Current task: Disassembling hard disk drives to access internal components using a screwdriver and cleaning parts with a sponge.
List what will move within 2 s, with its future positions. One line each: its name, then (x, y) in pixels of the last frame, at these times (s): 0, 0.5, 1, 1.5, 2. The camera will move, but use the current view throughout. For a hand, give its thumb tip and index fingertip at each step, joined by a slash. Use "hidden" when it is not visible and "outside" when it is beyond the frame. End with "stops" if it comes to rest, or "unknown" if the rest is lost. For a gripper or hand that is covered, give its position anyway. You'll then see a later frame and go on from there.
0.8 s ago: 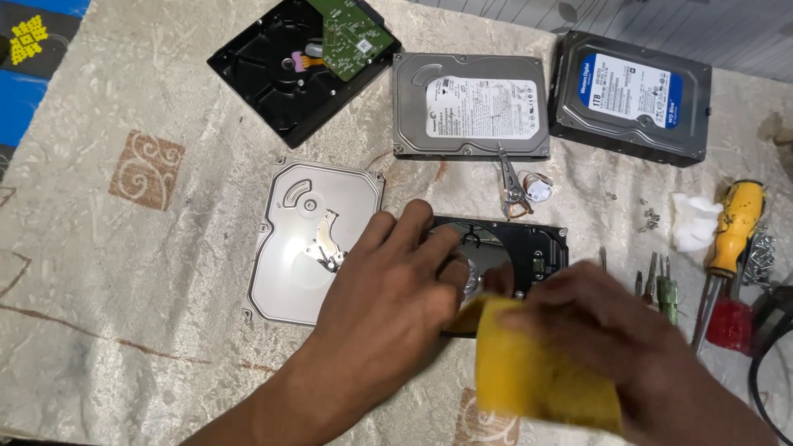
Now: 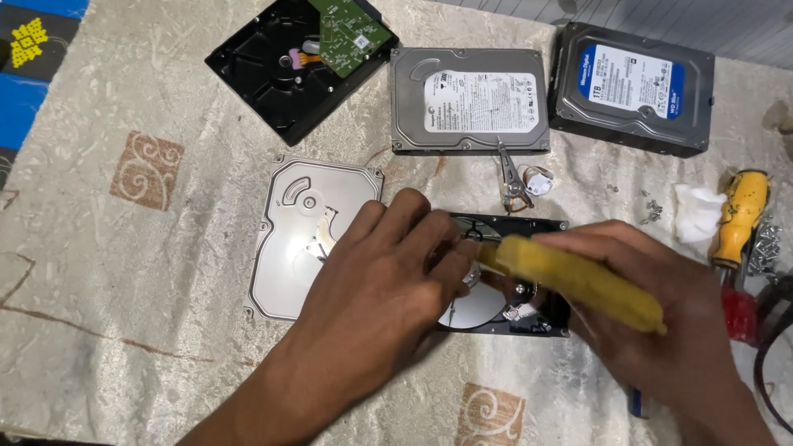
yellow sponge: (577, 284) (506, 267) (510, 273) (514, 344) (518, 349)
left hand: (453, 300)/(473, 239) (457, 290)/(449, 266) (461, 318)/(449, 274) (453, 277)/(442, 274) (454, 296)/(447, 267)
right hand: (547, 290)/(540, 244) (511, 299)/(526, 311) (497, 283)/(492, 243) (515, 340)/(500, 303) (513, 356)/(510, 300)

